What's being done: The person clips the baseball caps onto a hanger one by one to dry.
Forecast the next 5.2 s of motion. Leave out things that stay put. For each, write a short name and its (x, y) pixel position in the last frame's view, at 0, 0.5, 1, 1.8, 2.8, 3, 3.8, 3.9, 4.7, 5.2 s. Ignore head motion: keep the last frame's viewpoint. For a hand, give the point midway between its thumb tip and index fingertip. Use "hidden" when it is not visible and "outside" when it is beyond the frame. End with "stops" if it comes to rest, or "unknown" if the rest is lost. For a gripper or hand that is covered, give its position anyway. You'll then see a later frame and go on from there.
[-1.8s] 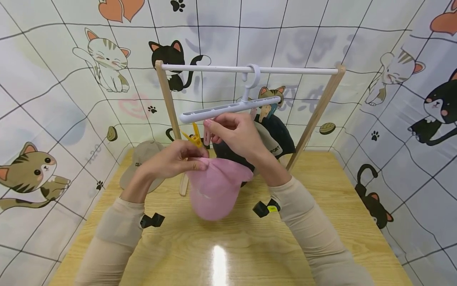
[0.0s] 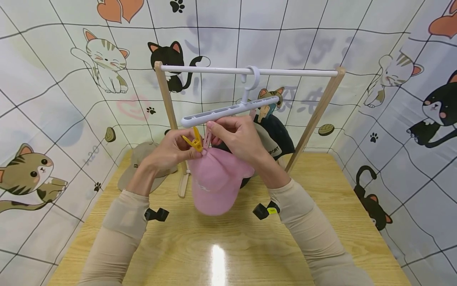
pink baseball cap: (217, 180) (218, 177) (216, 176) (215, 175) (218, 173) (221, 172) (224, 169) (224, 169) (221, 169) (219, 169)
left hand: (205, 152) (205, 149) (205, 144) (204, 135) (206, 141) (205, 142) (208, 139) (207, 140) (187, 151) (168, 157)
right hand: (211, 129) (211, 130) (212, 130) (212, 130) (212, 132) (213, 133) (220, 139) (221, 140) (224, 148) (220, 160)

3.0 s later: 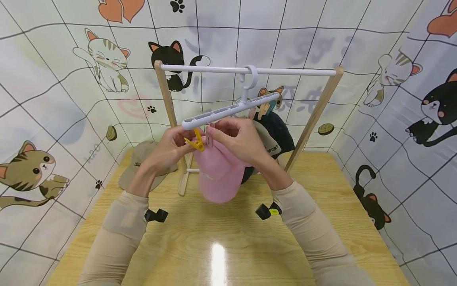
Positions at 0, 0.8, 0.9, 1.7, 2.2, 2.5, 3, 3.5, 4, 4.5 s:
pink baseball cap: (219, 169) (223, 166) (222, 166) (219, 166) (216, 165) (215, 165) (217, 160) (222, 156) (220, 154) (219, 168)
khaki baseball cap: (144, 162) (144, 162) (144, 162) (144, 162) (144, 162) (144, 162) (144, 162) (144, 162) (144, 162) (158, 162)
left hand: (204, 140) (207, 138) (206, 138) (187, 149) (168, 155) (162, 154) (158, 151) (162, 146) stops
right hand: (212, 131) (219, 138) (220, 138) (223, 147) (219, 158) (213, 162) (203, 157) (201, 151) (200, 147) (200, 145)

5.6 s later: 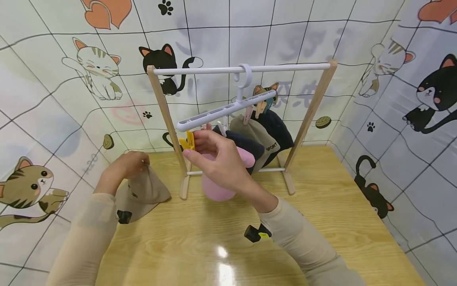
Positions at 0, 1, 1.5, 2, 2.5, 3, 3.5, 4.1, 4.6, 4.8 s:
khaki baseball cap: (142, 191) (165, 191) (168, 197) (180, 213) (199, 200) (201, 195) stops
left hand: (149, 168) (161, 170) (165, 178) (173, 188) (188, 178) (192, 172) (192, 170) (192, 167) (192, 164) (192, 162)

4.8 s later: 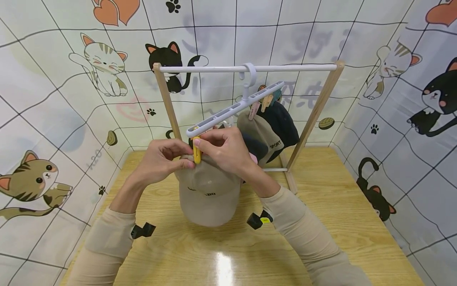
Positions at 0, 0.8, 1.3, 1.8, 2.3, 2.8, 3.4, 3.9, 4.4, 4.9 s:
khaki baseball cap: (208, 191) (205, 186) (207, 180) (205, 177) (208, 175) (209, 171) (208, 170) (207, 168) (203, 164) (197, 156)
white hanger with colored clips: (238, 107) (238, 106) (238, 106) (237, 105) (239, 104) (239, 104) (239, 102) (239, 101) (242, 100) (245, 100)
left hand: (196, 160) (194, 157) (192, 152) (189, 150) (198, 147) (196, 143) (197, 141) (196, 140) (194, 135) (189, 128)
right hand: (197, 141) (195, 146) (196, 145) (197, 143) (211, 146) (270, 135) (289, 116) (290, 114) (294, 119) (301, 129)

